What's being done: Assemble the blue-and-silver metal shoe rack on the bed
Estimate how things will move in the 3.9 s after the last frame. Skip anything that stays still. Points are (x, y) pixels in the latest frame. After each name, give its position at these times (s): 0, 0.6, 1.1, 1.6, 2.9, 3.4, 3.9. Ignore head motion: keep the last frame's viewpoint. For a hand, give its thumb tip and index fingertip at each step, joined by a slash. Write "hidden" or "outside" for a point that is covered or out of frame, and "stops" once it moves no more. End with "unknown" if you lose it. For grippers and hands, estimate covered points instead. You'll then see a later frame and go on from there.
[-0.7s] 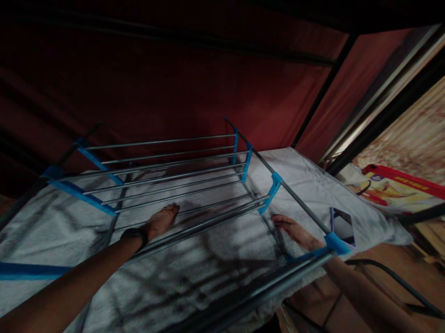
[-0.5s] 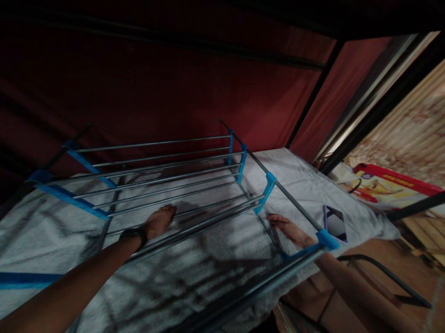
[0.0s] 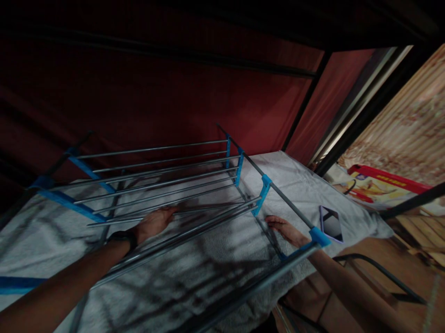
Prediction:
blue-and-silver shoe rack frame: (181, 213) (181, 213) (181, 213) (181, 213) (184, 215) (177, 224) (178, 228)
silver metal rod: (174, 211) (158, 204) (149, 214) (157, 218) hidden (167, 221) (176, 218)
left hand: (174, 216)/(181, 213) (157, 207)/(159, 203) (141, 221)/(149, 211) (152, 226)/(160, 220) unknown
right hand: (270, 227)/(268, 222) (271, 228)/(270, 222) (271, 218)/(269, 214) (274, 184)/(271, 179) (265, 181)/(260, 181) (260, 187)/(252, 174) (186, 227)/(173, 225)

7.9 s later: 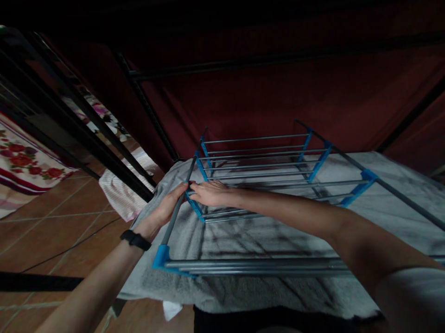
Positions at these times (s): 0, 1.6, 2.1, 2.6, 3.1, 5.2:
left hand: (189, 183)/(192, 184) (195, 178)/(193, 179) (193, 177)/(196, 181) (193, 178)/(196, 182) (194, 178)/(198, 183) (194, 193)/(200, 201)
right hand: (191, 196)/(194, 192) (220, 192)/(223, 188) (231, 220)/(220, 218) unknown

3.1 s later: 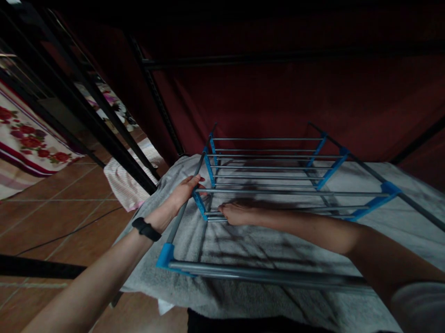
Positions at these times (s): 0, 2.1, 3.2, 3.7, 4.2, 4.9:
silver metal rod: (282, 192) (282, 192) (282, 192) (291, 194) (289, 196) (286, 196)
left hand: (201, 176)/(204, 180) (200, 191)/(204, 199) (190, 183)/(195, 183) (204, 200)/(203, 190) unknown
right hand: (229, 217)/(222, 217) (204, 207)/(204, 209) unknown

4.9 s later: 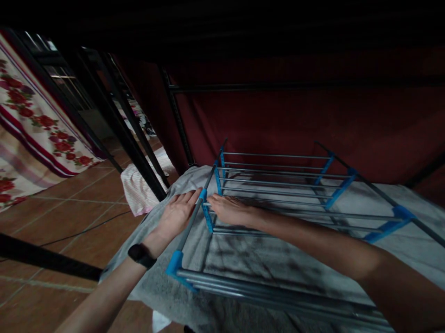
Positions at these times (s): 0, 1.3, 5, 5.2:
silver metal rod: (292, 212) (293, 209) (283, 203) (293, 207)
left hand: (196, 204)/(202, 190) (207, 189)/(209, 188) unknown
right hand: (213, 208)/(210, 208) (209, 206)/(207, 205) (239, 205)/(237, 204) (241, 220)/(231, 216)

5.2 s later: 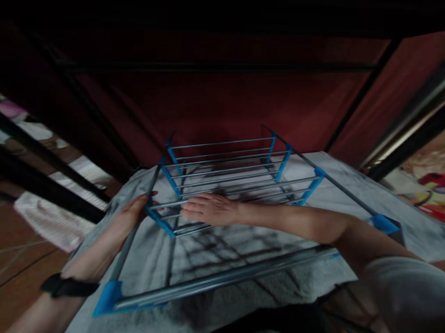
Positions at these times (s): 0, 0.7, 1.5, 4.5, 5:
left hand: (148, 196)/(155, 195) (149, 196)/(156, 194) (148, 195)/(155, 194) (250, 219)/(258, 212) (247, 223)/(260, 215)
right hand: (194, 218)/(184, 218) (190, 218)/(190, 217) (213, 241)/(202, 245) unknown

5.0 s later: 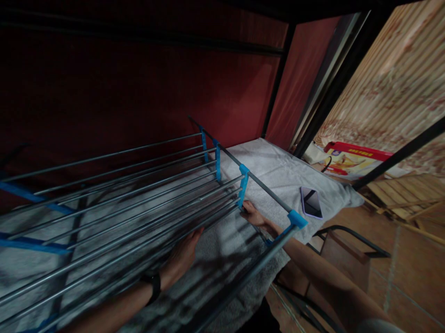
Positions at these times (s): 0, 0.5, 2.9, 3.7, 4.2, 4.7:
blue-and-silver shoe rack frame: hidden (156, 213) hidden (166, 226) (163, 228) (161, 229)
silver metal rod: (164, 246) (165, 246) (177, 246) (171, 245) stops

